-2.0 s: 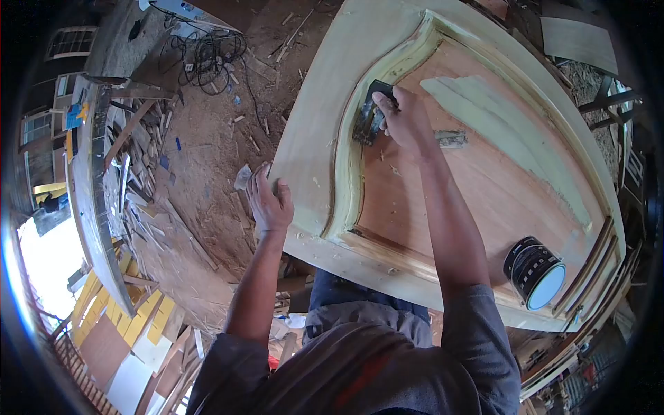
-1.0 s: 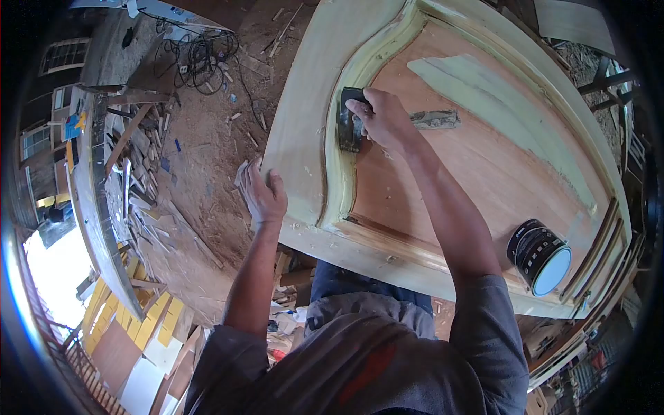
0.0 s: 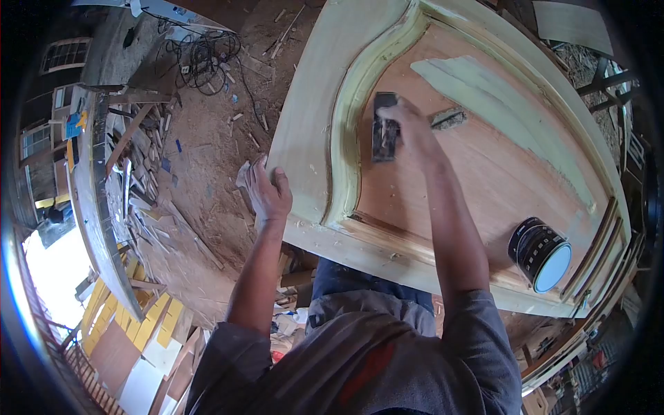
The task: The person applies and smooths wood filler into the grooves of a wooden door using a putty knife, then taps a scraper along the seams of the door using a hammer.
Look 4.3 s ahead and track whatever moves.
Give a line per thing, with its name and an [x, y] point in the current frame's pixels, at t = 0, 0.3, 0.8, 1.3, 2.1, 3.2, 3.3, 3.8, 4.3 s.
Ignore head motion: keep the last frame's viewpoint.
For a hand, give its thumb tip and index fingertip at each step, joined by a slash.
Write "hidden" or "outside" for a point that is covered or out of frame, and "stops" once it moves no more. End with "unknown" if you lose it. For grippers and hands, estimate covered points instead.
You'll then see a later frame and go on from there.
dark slotted metal scraper blade: [385, 127] [362, 117] [361, 129] [360, 141] [380, 187] [369, 226] [367, 226] [368, 220] [371, 220]
right hand: [376, 110]/[383, 114] [351, 132]/[370, 119] [354, 143]/[370, 128] [351, 153]/[369, 140] [382, 183]/[387, 183] [377, 235]/[381, 223] [375, 234]/[380, 223] [372, 221]/[373, 220] [376, 225]/[379, 220]

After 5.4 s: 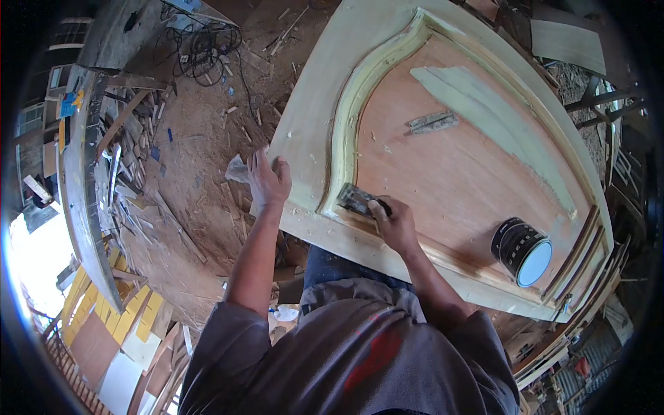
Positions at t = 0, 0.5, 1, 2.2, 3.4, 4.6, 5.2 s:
dark slotted metal scraper blade: [362, 202] [370, 190] [382, 166] [419, 147] stops
right hand: [373, 203]/[375, 203] [377, 191]/[377, 188] [389, 171]/[388, 172] [358, 145]/[355, 138] [352, 150]/[352, 145] [347, 153]/[349, 149] [341, 148]/[352, 150]

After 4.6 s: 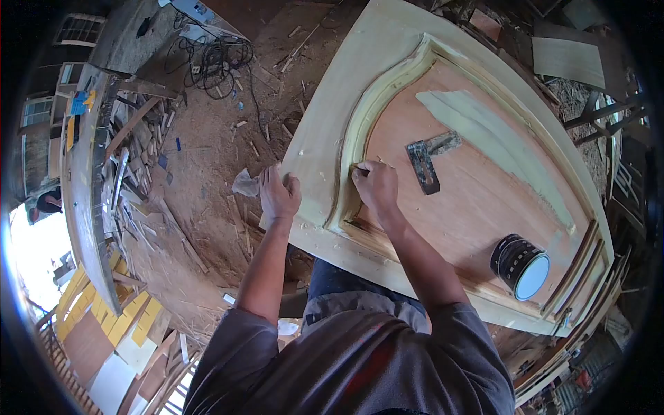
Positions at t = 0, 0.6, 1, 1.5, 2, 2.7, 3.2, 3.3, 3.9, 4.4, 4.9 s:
dark slotted metal scraper blade: [422, 167] [422, 167] [422, 167] [423, 164] [387, 140] [369, 171] [368, 191] [366, 191] [361, 212] [356, 229] [375, 231]
right hand: [356, 172]/[357, 168] [350, 168]/[359, 169] [356, 173]/[355, 160] [424, 172]/[436, 158] [389, 151]/[393, 145] [379, 180]/[380, 178] [379, 203]/[379, 196] [378, 202]/[378, 196] [377, 225]/[373, 218] [371, 240]/[367, 233] [381, 236]/[383, 222]

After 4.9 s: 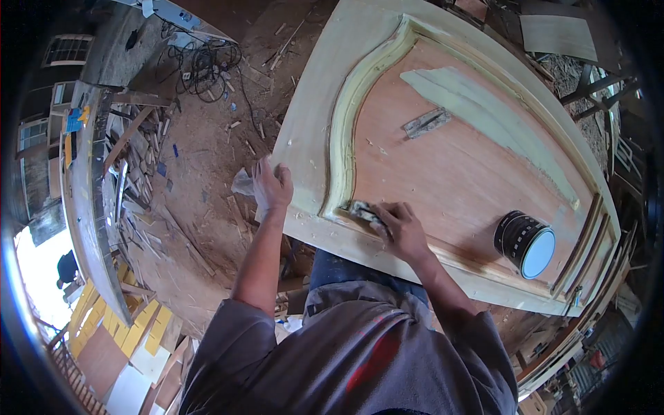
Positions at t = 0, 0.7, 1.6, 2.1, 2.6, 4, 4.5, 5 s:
dark slotted metal scraper blade: [369, 215] [366, 213] [364, 203] [360, 210] [404, 197] [403, 59] [409, 52] [415, 44]
left hand: [283, 166]/[269, 156] [282, 164]/[269, 155] [282, 164]/[270, 155] [283, 165]/[270, 155] [283, 167]/[270, 155] [333, 57]/[322, 37] stops
right hand: [374, 218]/[376, 204] [367, 216]/[364, 205] [367, 215]/[364, 211] [361, 214]/[360, 204] [407, 199]/[404, 208] [403, 55]/[410, 53] [410, 47]/[418, 43] [417, 38]/[424, 34]

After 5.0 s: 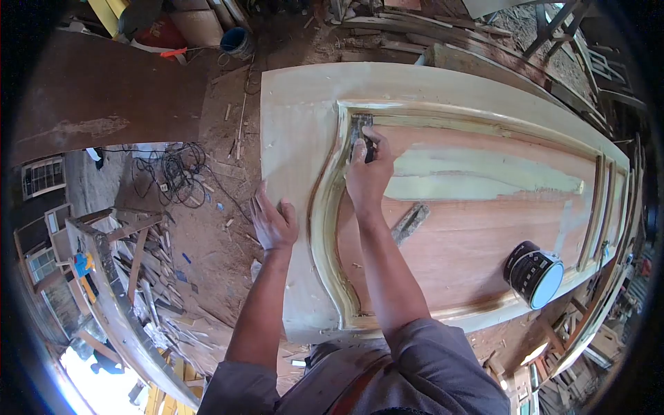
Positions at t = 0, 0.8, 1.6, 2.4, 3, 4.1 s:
dark slotted metal scraper blade: [363, 137] [363, 136] [365, 170] [389, 156] [442, 318] [543, 344]
left hand: [284, 200]/[263, 180] [284, 200]/[264, 181] [283, 200]/[263, 181] [283, 200]/[262, 180] [286, 201]/[259, 183] [502, 319]/[505, 306]
right hand: [363, 139]/[369, 126] [363, 137]/[368, 127] [364, 177]/[372, 166] [393, 158]/[395, 147] [440, 328]/[445, 321] [540, 348]/[541, 344]

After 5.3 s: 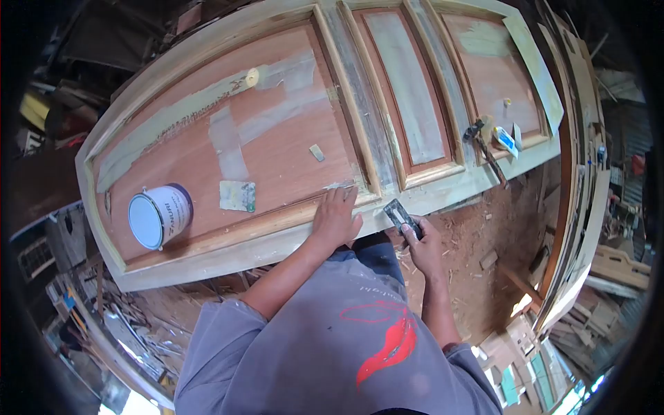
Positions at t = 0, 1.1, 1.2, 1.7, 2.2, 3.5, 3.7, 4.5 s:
dark slotted metal scraper blade: [403, 219] [488, 168] [476, 170] [469, 156] [467, 152] [467, 154] [466, 154] [397, 65]
left hand: [358, 216]/[353, 189] [317, 130]/[293, 116] stops
right hand: [403, 227]/[403, 220] [487, 175]/[490, 163] [478, 178]/[481, 163] [471, 164]/[468, 149] [472, 155]/[467, 145] [469, 158]/[466, 148] [468, 160]/[467, 149] [394, 72]/[401, 60]

